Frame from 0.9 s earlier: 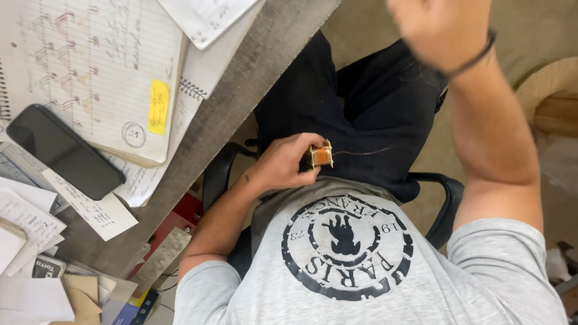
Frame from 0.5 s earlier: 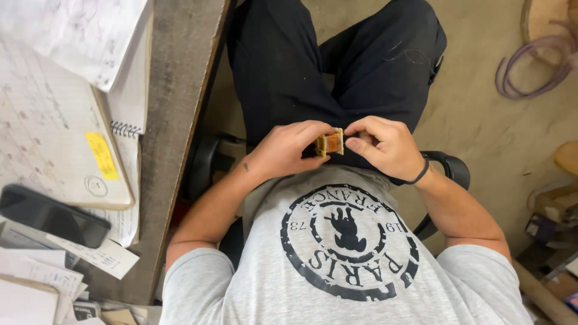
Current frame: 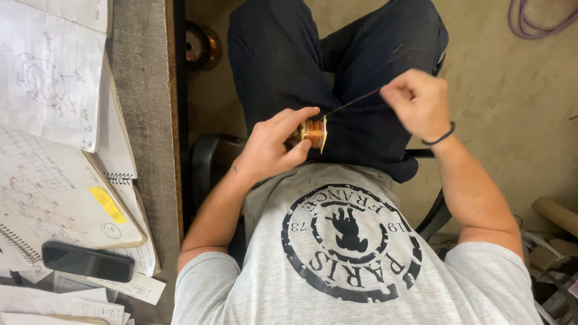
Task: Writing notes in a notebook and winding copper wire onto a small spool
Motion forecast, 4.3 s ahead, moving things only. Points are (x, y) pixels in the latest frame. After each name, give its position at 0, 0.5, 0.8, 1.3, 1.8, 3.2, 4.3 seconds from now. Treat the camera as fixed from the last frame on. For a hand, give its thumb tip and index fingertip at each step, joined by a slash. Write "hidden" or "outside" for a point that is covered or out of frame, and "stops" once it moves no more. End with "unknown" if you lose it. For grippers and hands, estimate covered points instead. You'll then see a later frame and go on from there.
small yellow spool of copper wire: (313, 134) (299, 138) (285, 177) (286, 182) (299, 191) (290, 179) (307, 186)
thin copper wire strand: (352, 102) (322, 143) (309, 135) (301, 177) hidden (312, 147) hidden
left hand: (306, 144)/(313, 108) (303, 151)/(291, 106) (280, 188)/(268, 143) (290, 188)/(271, 160) (297, 199)/(296, 168) (293, 189)/(274, 152) (307, 196)/(302, 161)
right hand: (383, 91)/(388, 96) (330, 143)/(331, 146) (340, 116)/(346, 118) (306, 182)/(315, 182) (333, 155)/(292, 138) (350, 127)/(360, 133) (339, 157)/(315, 123)

